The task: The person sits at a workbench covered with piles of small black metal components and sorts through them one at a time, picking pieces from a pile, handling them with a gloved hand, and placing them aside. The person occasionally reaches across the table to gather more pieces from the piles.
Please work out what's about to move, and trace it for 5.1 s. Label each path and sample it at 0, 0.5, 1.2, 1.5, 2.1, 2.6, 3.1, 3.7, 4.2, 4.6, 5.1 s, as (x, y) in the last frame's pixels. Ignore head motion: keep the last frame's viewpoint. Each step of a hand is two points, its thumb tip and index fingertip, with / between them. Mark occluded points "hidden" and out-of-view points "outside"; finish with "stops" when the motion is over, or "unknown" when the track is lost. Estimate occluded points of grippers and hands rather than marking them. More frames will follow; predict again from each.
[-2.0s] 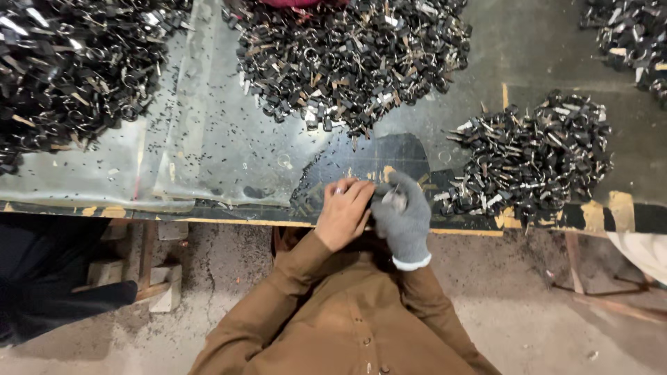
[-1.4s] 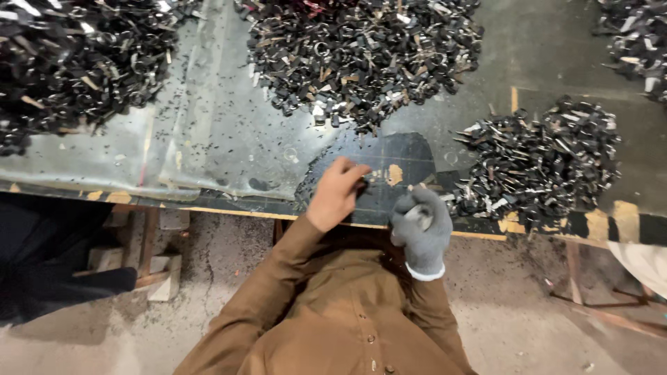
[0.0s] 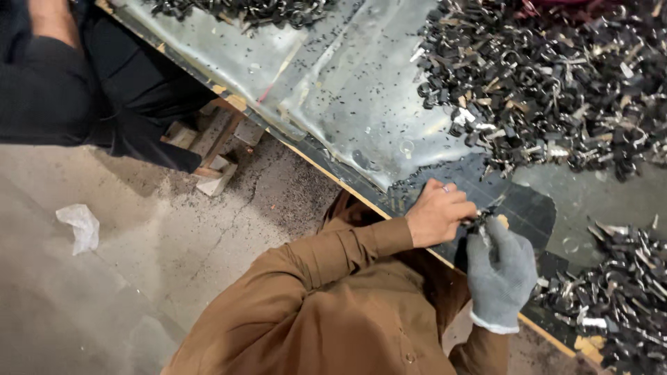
small trimming knife with tape-wrapped handle: (487, 235) (484, 237) (478, 240) (475, 241) (475, 243) (469, 243) (463, 244) (481, 262) (497, 279) (494, 285) (481, 287)
black-headed keys on a ring: (484, 215) (479, 216) (481, 211) (477, 212) (473, 217) (468, 212) (461, 212) (461, 215) (445, 239) (449, 240) (464, 260)
left hand: (459, 220)/(472, 218) (469, 223)/(474, 217) (450, 221)/(466, 215) (451, 211)/(468, 188) (442, 215)/(462, 202) (437, 217)/(457, 199) (437, 215)/(453, 206) (426, 224)/(451, 212) (433, 238)/(449, 228) (440, 234)/(453, 227) (439, 255)/(453, 248)
right hand: (474, 231)/(490, 217) (476, 231)/(496, 226) (466, 224)/(475, 221) (468, 246)/(482, 233) (466, 241)/(477, 224) (451, 234)/(464, 220) (455, 247)/(469, 235) (453, 231)/(463, 219) (469, 274)/(505, 254) (463, 277)/(483, 262) (450, 275)/(476, 269)

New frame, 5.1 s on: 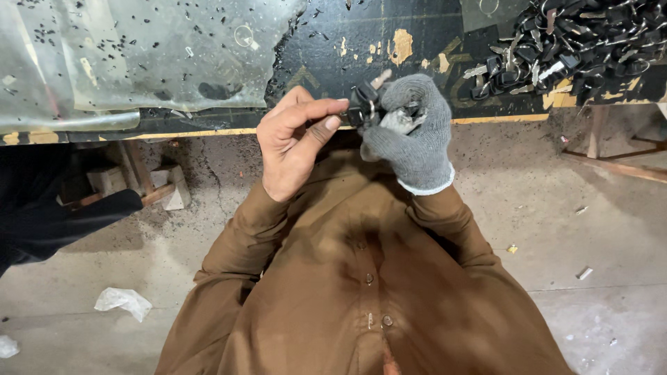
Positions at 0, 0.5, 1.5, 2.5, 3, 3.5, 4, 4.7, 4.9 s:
small trimming knife with tape-wrapped handle: (402, 119) (407, 123) (379, 77) (415, 181) (420, 134) (390, 96) (385, 79) (405, 114) (410, 116)
black-headed keys on a ring: (365, 104) (340, 96) (365, 53) hidden hidden hidden hidden hidden hidden
black-headed keys on a ring: hidden hidden hidden (498, 68) (390, 133) (377, 70) (365, 65) (370, 108) (370, 123)
left hand: (335, 120)/(340, 102) (333, 117)/(340, 95) (344, 76)/(350, 62) (491, 77)/(539, 3) (384, 132)/(398, 113) (362, 86)/(361, 73) (353, 77)/(354, 61) (355, 117)/(364, 92) (377, 138)/(365, 116)
right hand: (365, 131)/(386, 104) (371, 122)/(389, 95) (375, 84)/(380, 52) (391, 191)/(413, 150) (391, 140)/(411, 114) (384, 103)/(392, 70) (376, 83)/(381, 58) (380, 125)/(403, 70) (376, 126)/(403, 78)

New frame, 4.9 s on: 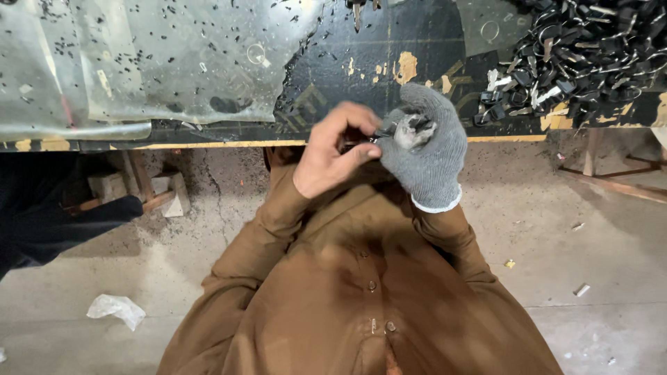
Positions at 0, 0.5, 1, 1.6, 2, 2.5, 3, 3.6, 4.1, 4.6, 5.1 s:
small trimming knife with tape-wrapped handle: (414, 129) (415, 93) (403, 92) (388, 91) (387, 99) (386, 109) hidden hidden (397, 137) (420, 198) (406, 163)
black-headed keys on a ring: (375, 135) (381, 73) (379, 73) (374, 67) (375, 56) (370, 62) (376, 56) (354, 76) (366, 117) hidden hidden
black-headed keys on a ring: hidden hidden hidden hidden hidden hidden hidden hidden hidden (491, 95) (377, 157)
left hand: (381, 150)/(371, 129) (372, 88)/(367, 69) (355, 98)/(367, 85) (360, 86)/(365, 77) (359, 82)/(364, 68) (349, 83)/(334, 35) (352, 101)/(344, 59) (338, 108)/(334, 78) (350, 134)/(354, 98) (481, 100)/(514, 96) (370, 164)/(362, 149)
right hand: (381, 138)/(408, 94) (400, 98)/(421, 68) (380, 105)/(382, 81) (379, 96)/(389, 68) (367, 89)/(369, 67) (378, 113)/(385, 88) (364, 94)/(364, 64) (355, 117)/(353, 90) (388, 129)/(396, 99) (404, 222)/(407, 173) (381, 171)/(395, 138)

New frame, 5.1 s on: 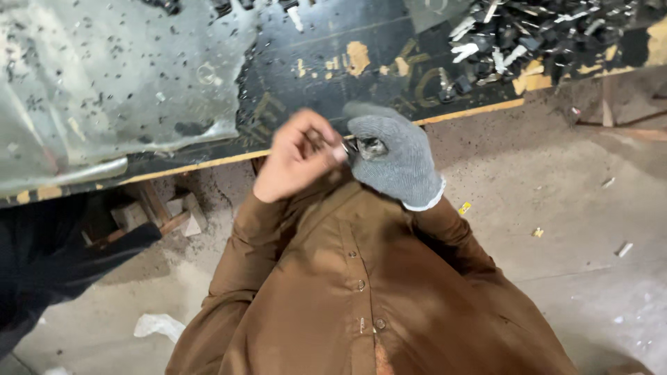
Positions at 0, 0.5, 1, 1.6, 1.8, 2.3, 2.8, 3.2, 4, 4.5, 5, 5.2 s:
small trimming knife with tape-wrapped handle: (371, 148) (371, 101) (345, 102) (338, 96) (330, 98) (338, 105) (336, 110) (334, 114) (348, 125) (358, 133) (353, 92) (338, 102)
black-headed keys on a ring: (346, 147) (332, 85) (329, 77) (325, 77) (325, 74) (322, 62) (318, 58) (316, 73) (309, 82) (325, 138) (322, 76) (324, 78)
left hand: (340, 155)/(329, 141) (321, 110)/(327, 83) (315, 99)/(318, 85) (318, 90)/(318, 80) (320, 94)/(318, 85) (305, 85)/(288, 41) (313, 103)/(295, 64) (295, 96)/(297, 75) (299, 112)/(262, 80) (329, 157)/(296, 117) (315, 96)/(310, 85) (311, 104)/(311, 93)
right hand: (349, 160)/(353, 125) (353, 87)/(361, 84) (337, 107)/(341, 82) (333, 99)/(332, 74) (330, 99)/(326, 84) (336, 112)/(333, 83) (316, 92)/(311, 66) (330, 120)/(327, 96) (323, 105)/(315, 80) (331, 146)/(341, 106) (347, 99)/(348, 67) (330, 111)/(333, 87)

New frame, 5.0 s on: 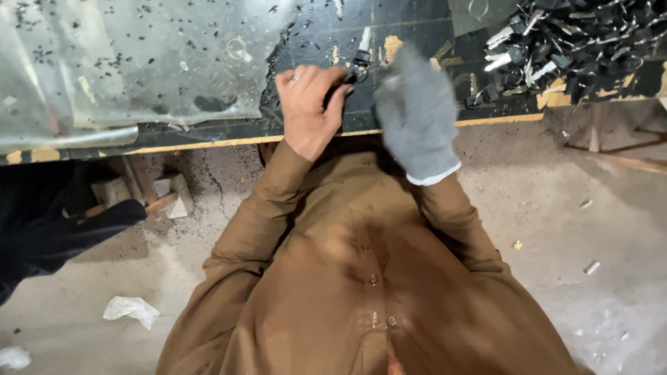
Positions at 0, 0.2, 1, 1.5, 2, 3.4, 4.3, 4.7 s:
small trimming knife with tape-wrapped handle: (391, 85) (373, 94) (495, 170) (468, 172) (416, 85) (381, 81) (387, 124) (415, 103)
black-headed keys on a ring: (482, 96) (482, 96) (482, 96) (411, 80) (386, 71) (367, 46) (359, 127) (377, 112)
left hand: (347, 85)/(345, 73) (340, 93)/(343, 82) (354, 47)/outside (414, 76)/(419, 62) (366, 84)/(376, 65) (347, 70)/(353, 53) (360, 127)/(348, 92) (361, 132)/(368, 116)
right hand: (382, 91)/(392, 59) (363, 102)/(371, 77) (464, 188)/(483, 139) (432, 183)/(452, 144) (400, 88)/(426, 44) (377, 89)/(379, 65) (372, 133)/(379, 81) (390, 94)/(407, 51)

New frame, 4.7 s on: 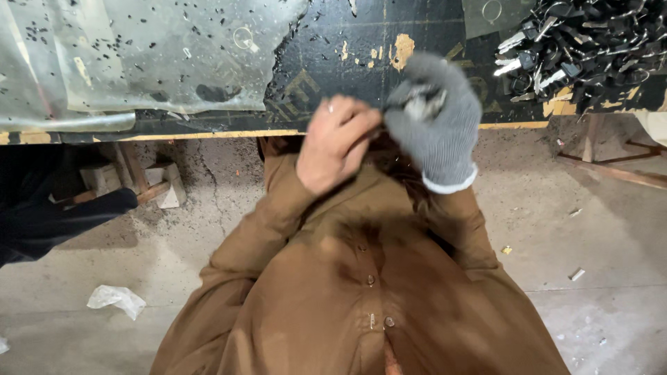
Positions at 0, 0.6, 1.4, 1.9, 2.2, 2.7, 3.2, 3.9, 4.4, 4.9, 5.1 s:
small trimming knife with tape-wrapped handle: (423, 105) hidden hidden (467, 121) (467, 127) (448, 121) (432, 82) (396, 82) (375, 77) (417, 113) (431, 97)
black-headed keys on a ring: (384, 112) (369, 66) (367, 54) hidden hidden hidden hidden hidden hidden hidden hidden
black-headed keys on a ring: hidden hidden hidden hidden hidden hidden (394, 57) (378, 53) (363, 54) (374, 127) (388, 107)
left hand: (365, 132)/(374, 116) (351, 91)/(362, 78) (352, 83)/(357, 71) (366, 13)/outside unknown
right hand: (398, 95)/(418, 53) (374, 97)/(374, 75) (365, 86)/(370, 66) (447, 122)/(478, 89) (443, 131)/(475, 97) (413, 126)/(441, 91) (412, 89)/(435, 63) (388, 86)/(392, 56) (373, 81)/(383, 48) (380, 123)/(414, 71) (394, 101)/(427, 46)

